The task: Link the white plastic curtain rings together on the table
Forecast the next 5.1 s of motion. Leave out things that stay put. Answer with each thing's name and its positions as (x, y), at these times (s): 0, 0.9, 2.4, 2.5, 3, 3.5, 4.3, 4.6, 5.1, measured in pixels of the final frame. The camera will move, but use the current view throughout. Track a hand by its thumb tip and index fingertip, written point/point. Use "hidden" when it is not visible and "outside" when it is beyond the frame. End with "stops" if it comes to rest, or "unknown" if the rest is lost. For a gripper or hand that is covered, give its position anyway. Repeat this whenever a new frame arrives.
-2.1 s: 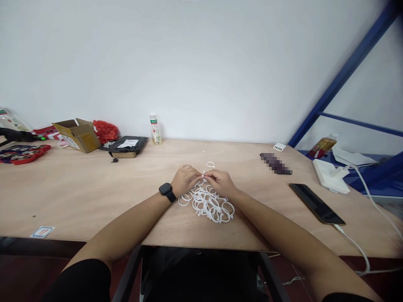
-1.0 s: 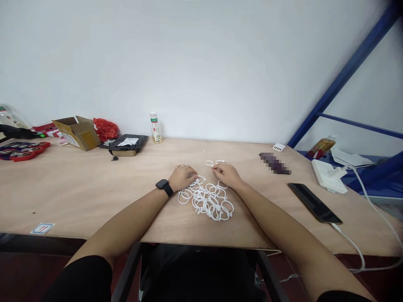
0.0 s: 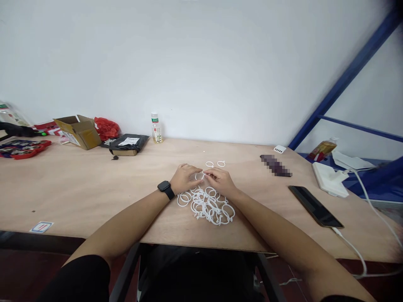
white plastic curtain ring: (200, 176) (209, 165) (225, 165) stops
white plastic curtain ring: hidden hidden (201, 180) (202, 180) (203, 180) (204, 175) (207, 170) (206, 172) hidden
white plastic curtain ring: hidden hidden hidden hidden hidden (203, 178) (201, 169) (196, 163) (198, 165)
left hand: (203, 181)/(203, 171) (199, 177)/(200, 172) (203, 177)/(201, 177) (203, 177)/(201, 177) (203, 178)/(202, 179) (198, 172)/(200, 170) (201, 172)/(198, 172) (198, 167)/(194, 168) (201, 170)/(196, 171)
right hand: (206, 174)/(202, 173) (215, 166)/(212, 165) (205, 176)/(201, 176) (205, 176)/(201, 176) (206, 177)/(200, 179) (208, 172)/(206, 170) (211, 171)/(213, 170) (210, 172)/(212, 171) (213, 168)/(212, 168)

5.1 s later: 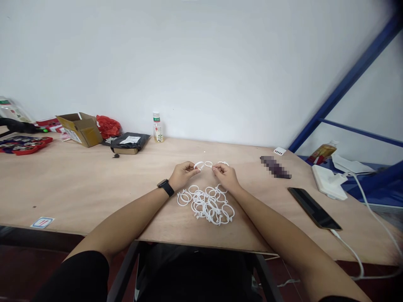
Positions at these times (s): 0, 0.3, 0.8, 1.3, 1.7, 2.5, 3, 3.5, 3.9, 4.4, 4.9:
white plastic curtain ring: (199, 165) (201, 169) (201, 177) (202, 179) (202, 181) (219, 166) (216, 165) stops
white plastic curtain ring: hidden hidden hidden hidden hidden (185, 178) (190, 176) (199, 175) (200, 178) (200, 180) (203, 171)
left hand: (201, 170)/(197, 171) (202, 174)/(198, 174) (203, 182)/(206, 175) (203, 177)/(204, 176) (203, 178)/(203, 179) (186, 175)/(185, 173) (188, 171)/(187, 172) (196, 174)/(200, 171) (201, 176)/(203, 170) (203, 177)/(202, 178) (199, 174)/(201, 169)
right hand: (214, 168)/(212, 169) (210, 171)/(209, 173) (204, 175)/(203, 173) (203, 176)/(203, 176) (204, 176)/(204, 179) (223, 166)/(220, 164) (220, 166)/(222, 172) (202, 179)/(201, 175) (205, 175)/(202, 173) (205, 177)/(204, 178) (209, 172)/(206, 170)

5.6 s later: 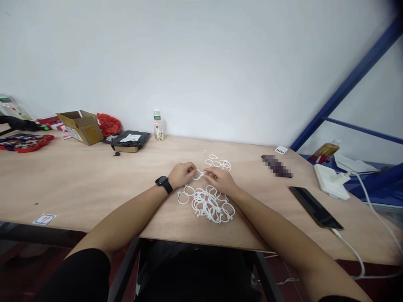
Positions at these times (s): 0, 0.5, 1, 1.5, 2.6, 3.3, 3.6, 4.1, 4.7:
white plastic curtain ring: (189, 190) (189, 190) (189, 190) (189, 190) (197, 175) (203, 176) (202, 177) (203, 178) (210, 163)
left hand: (195, 171)/(196, 172) (203, 176)/(202, 171) (202, 175)/(199, 174) (202, 176)/(200, 175) (200, 174)/(198, 173) (204, 176)/(207, 173) (203, 175)/(203, 175) (203, 176)/(202, 177) (193, 193)/(197, 174)
right hand: (205, 177)/(202, 171) (204, 176)/(202, 173) (204, 177)/(199, 176) (205, 177)/(201, 177) (202, 179)/(202, 172) (206, 175)/(204, 173) (205, 176)/(201, 174) (206, 176)/(203, 177) (214, 168)/(210, 166)

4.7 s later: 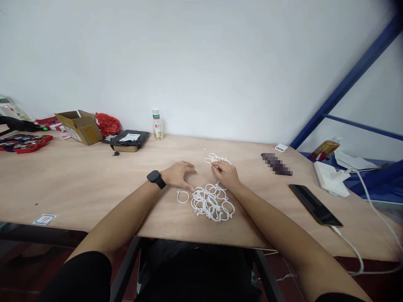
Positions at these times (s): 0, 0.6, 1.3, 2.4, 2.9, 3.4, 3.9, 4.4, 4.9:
white plastic curtain ring: (183, 196) (192, 173) (201, 176) (204, 177) (205, 168) (216, 162) hidden hidden hidden
white plastic curtain ring: hidden hidden hidden hidden hidden (202, 189) (204, 171) (203, 177) (202, 177)
left hand: (193, 191)/(197, 172) (192, 170)/(193, 171) (202, 175)/(207, 172) (203, 175)/(206, 176) (203, 172)/(203, 167) (202, 187)/(208, 189) (201, 174)/(201, 175) stops
right hand: (214, 166)/(209, 164) (208, 172)/(205, 167) (204, 175)/(200, 174) (205, 173)/(204, 175) (205, 171)/(204, 170) (216, 164)/(214, 162) (208, 171)/(205, 170) (206, 174)/(203, 174) (206, 174)/(203, 176)

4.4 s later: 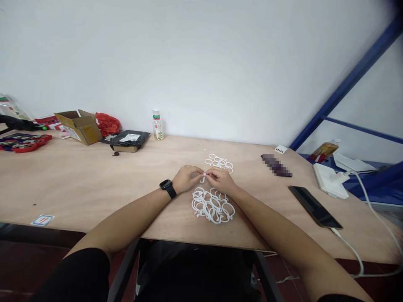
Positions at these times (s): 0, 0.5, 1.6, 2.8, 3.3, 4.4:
white plastic curtain ring: hidden hidden (205, 190) (202, 177) (202, 180) hidden
left hand: (205, 175)/(204, 175) (204, 175)/(204, 176) (204, 187)/(205, 185) (204, 174)/(206, 175) (205, 175)/(206, 178) (204, 180)/(202, 183)
right hand: (206, 175)/(203, 175) (207, 176)/(203, 177) (222, 184)/(214, 183) (205, 174)/(201, 171) (205, 176)/(204, 178) (208, 173)/(206, 172)

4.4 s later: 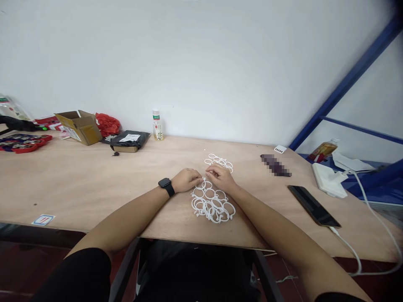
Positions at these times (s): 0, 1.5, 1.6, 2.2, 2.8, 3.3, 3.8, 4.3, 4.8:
white plastic curtain ring: (200, 185) (199, 182) (201, 175) (203, 170) (200, 169) stops
white plastic curtain ring: (207, 185) (207, 185) (207, 185) (207, 185) (207, 185) (206, 176) (205, 177) (205, 178) (208, 170)
left hand: (203, 180)/(202, 183) (204, 178)/(203, 180) (205, 174)/(205, 172) (200, 176)/(201, 174) (201, 180)/(201, 180) (204, 177)/(203, 174) (203, 176)/(203, 176) (202, 177)/(201, 179) (202, 176)/(202, 175)
right hand: (207, 173)/(206, 172) (204, 178)/(201, 179) (207, 173)/(204, 174) (206, 176)/(204, 174) (207, 182)/(207, 182) (208, 174)/(209, 176) (205, 175)/(202, 175) (205, 175)/(204, 178) (207, 172)/(203, 171)

